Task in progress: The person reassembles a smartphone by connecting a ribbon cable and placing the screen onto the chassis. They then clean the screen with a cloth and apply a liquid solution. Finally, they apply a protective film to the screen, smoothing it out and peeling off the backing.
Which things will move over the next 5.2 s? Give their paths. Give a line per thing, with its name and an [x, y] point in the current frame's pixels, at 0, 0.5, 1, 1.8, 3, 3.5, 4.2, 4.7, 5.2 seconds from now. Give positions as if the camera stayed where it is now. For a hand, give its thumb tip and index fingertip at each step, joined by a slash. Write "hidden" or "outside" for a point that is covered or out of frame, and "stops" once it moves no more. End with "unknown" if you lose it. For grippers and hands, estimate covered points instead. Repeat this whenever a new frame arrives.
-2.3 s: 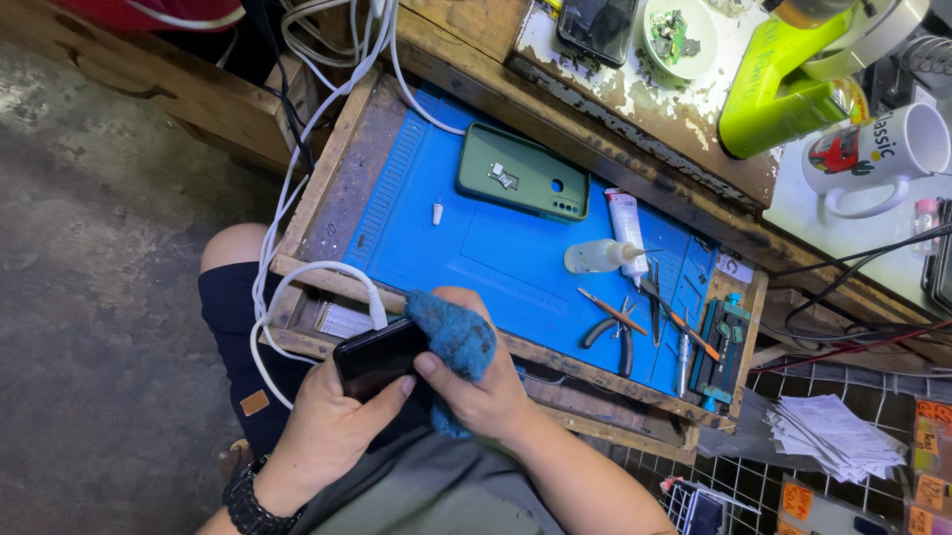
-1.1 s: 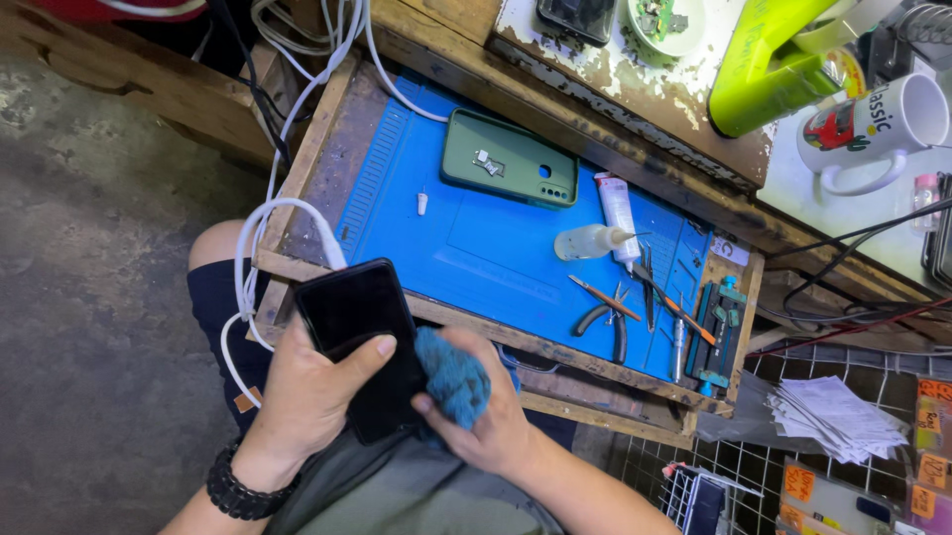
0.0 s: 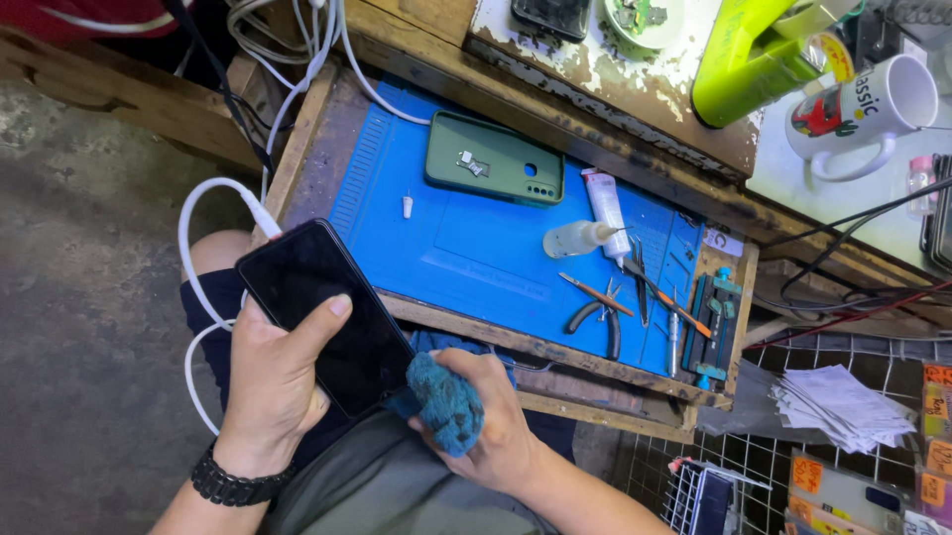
black smartphone: [324, 315] [340, 320] [358, 336] [370, 350] [345, 299] [351, 301] [357, 298] [375, 298] [376, 307]
blue cleaning cloth: [443, 401] [446, 375] [443, 368] [466, 366] [466, 375] [450, 395] [443, 378] [434, 379] [447, 359]
white charging cable: [189, 208] [207, 208] [239, 224] [268, 220] [200, 204] [208, 202] [197, 212] [219, 216] [224, 235]
left hand: [346, 299]/[315, 243] [365, 313]/[338, 260] [386, 331]/[361, 283] [387, 339]/[367, 284] [371, 284]/[341, 238] [374, 287]/[340, 244] [379, 290]/[358, 252] [313, 279]/[370, 244] [308, 298]/[372, 256]
right hand: [412, 418]/[417, 389] [412, 403]/[424, 361] [407, 405]/[424, 354] [430, 404]/[435, 349] [427, 391]/[437, 363] [433, 409]/[429, 373] [426, 395]/[422, 359] [421, 396]/[418, 352] [435, 383]/[424, 331]

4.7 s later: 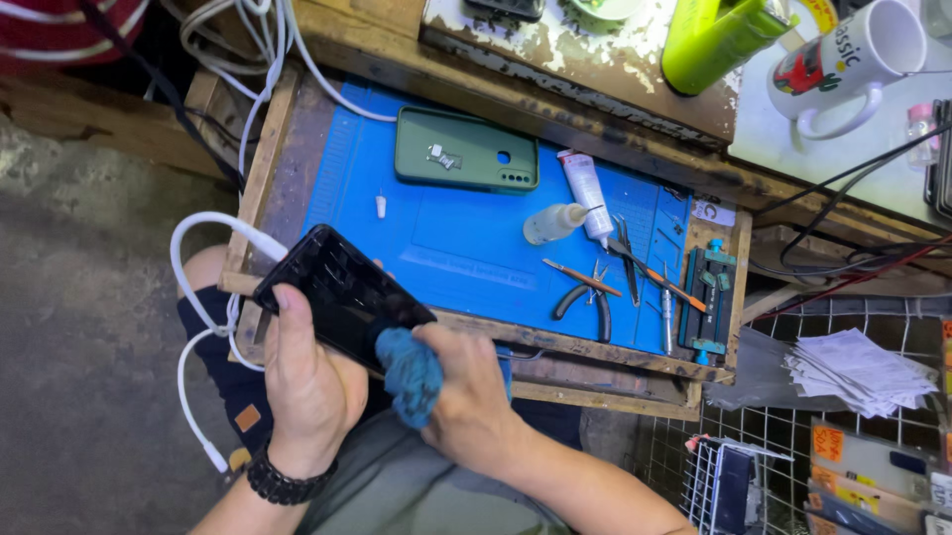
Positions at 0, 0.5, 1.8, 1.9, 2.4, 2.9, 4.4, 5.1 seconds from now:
black smartphone: [347, 300] [349, 309] [364, 313] [359, 313] [355, 318] [376, 324] [477, 346] [467, 302]
blue cleaning cloth: [409, 374] [415, 357] [372, 379] [386, 383] [592, 393] [581, 395] [752, 403] [752, 403]
white charging cable: [178, 235] [187, 253] [230, 258] [223, 259] [211, 228] [250, 220] [308, 338] [294, 386]
left hand: [280, 287]/[338, 248] [277, 306]/[342, 259] [312, 322]/[368, 288] [342, 314]/[359, 282] [338, 292]/[339, 260] [364, 299]/[366, 272] [440, 396]/[450, 384] [489, 369]/[432, 274]
right hand: [409, 393]/[399, 350] [421, 379]/[404, 328] [385, 401]/[362, 364] [395, 404]/[376, 369] [618, 386]/[644, 362] [560, 399]/[569, 382] [532, 338]/[518, 322] [540, 322]/[523, 301]

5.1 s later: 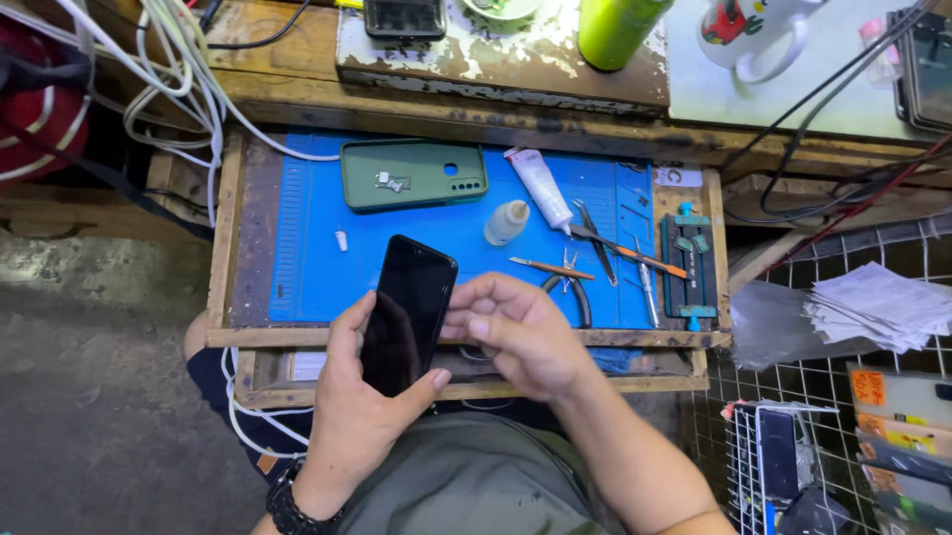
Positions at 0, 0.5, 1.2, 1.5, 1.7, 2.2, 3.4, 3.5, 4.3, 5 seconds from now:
black smartphone: [406, 315] [404, 319] [403, 322] [405, 323] [404, 324] [402, 326] [413, 335] [412, 334] [386, 346] [372, 360]
white charging cable: [245, 431] [245, 435] [244, 438] [246, 437] [247, 437] [246, 438] [246, 432] [246, 432] [246, 431] [236, 449]
left hand: [441, 375]/[368, 296] [443, 372]/[369, 300] [444, 378]/[366, 304] [444, 382]/[375, 303] [444, 382]/[370, 304] [443, 384]/[368, 308] [393, 362]/[387, 336] [393, 360]/[381, 333] [415, 387]/[363, 321] [376, 394]/[376, 315]
right hand: [474, 319]/[457, 302] [439, 342]/[450, 341] [442, 338]/[448, 333] [441, 344]/[448, 335] [439, 344]/[448, 335] [439, 349]/[448, 342] [452, 343]/[455, 326] [451, 345]/[454, 326] [462, 357]/[455, 349] [472, 344]/[465, 338]

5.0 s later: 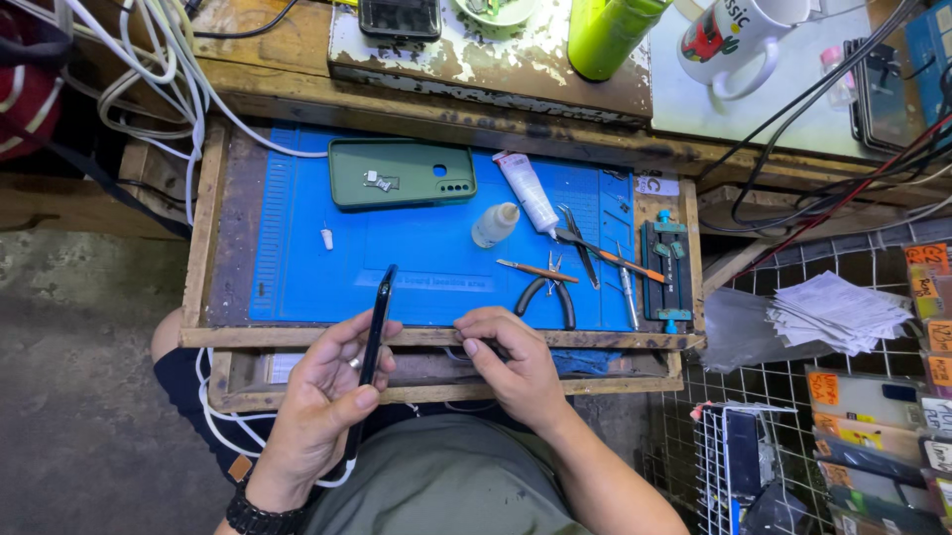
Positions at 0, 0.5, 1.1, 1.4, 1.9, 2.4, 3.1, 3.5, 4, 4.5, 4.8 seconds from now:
black smartphone: [372, 357] [367, 341] [377, 335] [376, 340] [374, 346] [363, 335] [372, 341] [376, 343] [383, 384] [401, 382] [371, 434]
white charging cable: [231, 443] [191, 370] [210, 348] [210, 351] [202, 369] [177, 434] [174, 446] [178, 445] [190, 441] [200, 455] [203, 467]
left hand: [377, 390]/[376, 312] [390, 385]/[355, 314] [396, 379]/[365, 310] [396, 381]/[364, 312] [397, 387]/[364, 316] [376, 388]/[343, 306] [374, 400]/[353, 323] [379, 398]/[355, 327] [390, 449]/[388, 351] [384, 450]/[401, 363] [330, 446]/[425, 385]
right hand: [471, 344]/[464, 338] [613, 239]/[608, 226] outside outside [640, 28]/[636, 31] [513, 335]/[511, 339] [436, 342]/[444, 355] [430, 337]/[450, 348] [441, 372]/[449, 373] [425, 365]/[445, 344] [427, 363]/[408, 349]

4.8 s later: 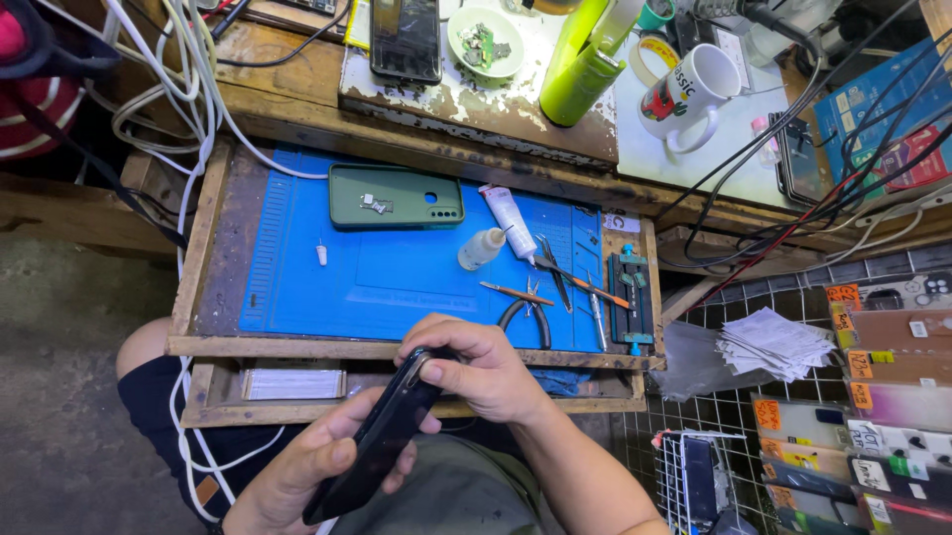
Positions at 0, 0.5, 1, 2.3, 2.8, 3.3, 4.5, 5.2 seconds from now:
black smartphone: [372, 437] [369, 389] [365, 357] [362, 339] [373, 342] [372, 346] [386, 368] [400, 341]
white charging cable: [208, 467] [194, 439] [209, 417] [195, 451] [193, 456] [191, 458] [215, 484] [225, 448]
left hand: [340, 442]/[418, 394] [351, 460]/[361, 358] [378, 421]/[346, 322] [381, 410]/[345, 303] [379, 410]/[351, 310] [382, 409]/[352, 314] [381, 438]/[387, 340] [409, 404]/[355, 315]
right hand: [426, 369]/[407, 357] [587, 193]/[575, 189] [625, 35]/[613, 46] [523, 293]/[517, 296] [398, 387]/[406, 395] [396, 379]/[406, 381] [392, 394]/[402, 393] [412, 369]/[411, 370]

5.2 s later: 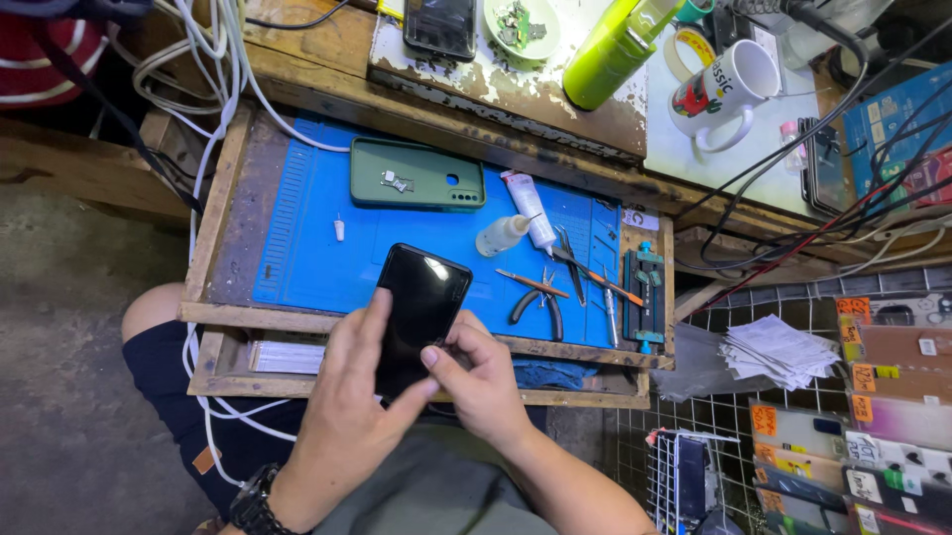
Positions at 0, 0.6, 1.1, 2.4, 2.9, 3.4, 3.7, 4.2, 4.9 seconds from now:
black smartphone: [416, 320] [379, 337] [370, 336] [374, 310] [371, 311] [370, 312] [369, 311] [361, 315] [368, 329]
white charging cable: [238, 416] [222, 403] [222, 396] [213, 429] [210, 426] [212, 422] [212, 421] [213, 423] [224, 434]
left hand: [424, 384]/[374, 290] [350, 355]/[343, 314] [344, 359]/[330, 321] [342, 322]/[338, 282] [338, 322]/[333, 284] [338, 323]/[332, 285] [337, 324]/[329, 286] [327, 322]/[326, 288] [345, 333]/[362, 310]
right hand: [426, 349]/[424, 349] [609, 195]/[600, 197] [649, 14]/[635, 26] [477, 342]/[480, 344] [393, 395]/[411, 404] [379, 386]/[404, 395] [383, 374]/[408, 383] [382, 396]/[394, 395] [367, 413]/[376, 401]

